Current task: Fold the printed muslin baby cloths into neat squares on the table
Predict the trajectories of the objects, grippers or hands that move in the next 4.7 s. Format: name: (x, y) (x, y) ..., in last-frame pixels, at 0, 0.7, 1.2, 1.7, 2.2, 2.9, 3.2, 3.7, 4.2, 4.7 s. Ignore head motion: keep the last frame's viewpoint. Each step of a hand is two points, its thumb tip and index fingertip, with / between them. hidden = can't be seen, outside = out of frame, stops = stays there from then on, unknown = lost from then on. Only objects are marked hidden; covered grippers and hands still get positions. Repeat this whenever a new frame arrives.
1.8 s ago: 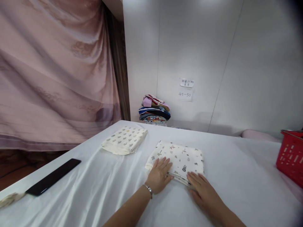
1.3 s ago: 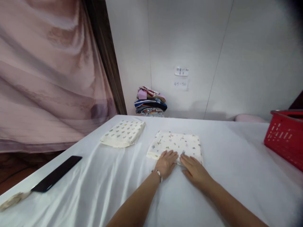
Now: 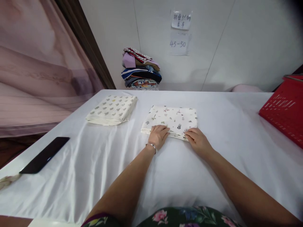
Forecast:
left hand: (169, 133)/(170, 130) (168, 132)/(170, 130) (168, 132)/(171, 130) (168, 132)/(170, 130) (168, 132)/(170, 130) (168, 132)/(170, 130) (170, 132)/(173, 130) (172, 134)/(174, 134) (173, 134)/(175, 134) (173, 133)/(174, 131)
right hand: (187, 136)/(183, 134) (192, 134)/(188, 135) stops

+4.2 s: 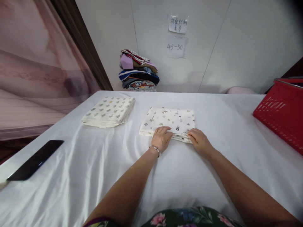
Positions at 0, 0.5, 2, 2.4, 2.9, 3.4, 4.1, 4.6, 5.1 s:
right hand: (190, 135)/(188, 138) (189, 136)/(187, 138) (188, 138)/(185, 137) (187, 138)/(185, 137) (187, 139)/(184, 136) (188, 137)/(184, 136) (188, 138)/(184, 138) (188, 138)/(184, 137) (199, 133)/(196, 135)

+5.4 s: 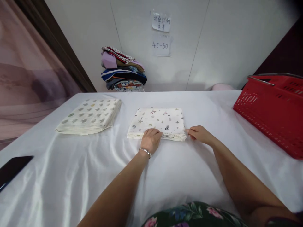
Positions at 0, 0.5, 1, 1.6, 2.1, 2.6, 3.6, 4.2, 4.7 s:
left hand: (160, 135)/(163, 134) (160, 136)/(163, 135) (180, 134)/(180, 131) (183, 134)/(182, 136) (184, 136)/(184, 136) (182, 134)/(183, 136) (185, 137)/(185, 135) (182, 135)/(183, 134) (183, 136)/(184, 134)
right hand: (188, 130)/(192, 137) (185, 134)/(188, 137) (186, 137)/(187, 139) (186, 137)/(187, 139) (186, 137)/(187, 139) (187, 137)/(187, 139) (186, 134)/(188, 136) stops

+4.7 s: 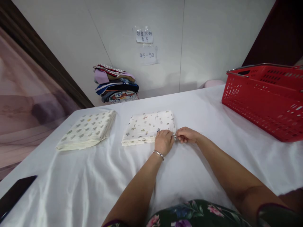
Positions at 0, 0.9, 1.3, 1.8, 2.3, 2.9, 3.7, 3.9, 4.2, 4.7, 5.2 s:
right hand: (175, 135)/(178, 137) (174, 138)/(177, 140) (174, 138)/(178, 139) (175, 135)/(178, 136) (176, 138)/(178, 140) (173, 139)/(178, 140) (173, 141)/(177, 145) (171, 140)/(176, 143) (173, 139)/(176, 141) (174, 138)/(177, 139) (172, 130)/(175, 136)

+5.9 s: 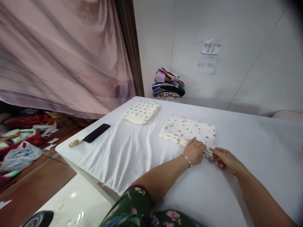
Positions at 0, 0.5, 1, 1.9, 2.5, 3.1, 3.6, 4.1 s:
left hand: (204, 153)/(206, 149) (164, 135)/(166, 131) (163, 133)/(166, 131) (162, 132)/(163, 133) (161, 133)/(163, 132) (180, 132)/(180, 129) (176, 133)/(177, 129) (175, 133)/(176, 128)
right hand: (209, 148)/(214, 155) (210, 149)/(214, 155) (212, 147)/(214, 154) (210, 148)/(214, 155) (208, 149)/(212, 156) (207, 150)/(208, 154) (198, 135)/(196, 132) (195, 135)/(200, 131)

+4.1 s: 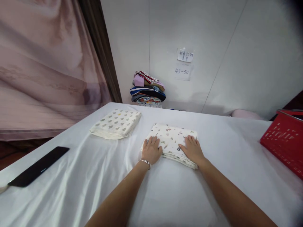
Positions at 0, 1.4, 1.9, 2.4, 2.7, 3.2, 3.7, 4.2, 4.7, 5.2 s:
folded white muslin cloth with small mixed prints: (172, 144) (163, 145) (163, 145) (163, 145) (163, 145) (160, 144) stops
left hand: (160, 147)/(160, 141) (145, 139)/(138, 139) (165, 137)/(161, 131) unknown
right hand: (181, 145)/(185, 139) (173, 137)/(175, 131) (164, 137)/(165, 130) (169, 140)/(169, 134) (181, 137)/(179, 132) (187, 135)/(185, 136) (187, 135)/(184, 136) (187, 136)/(183, 132) stops

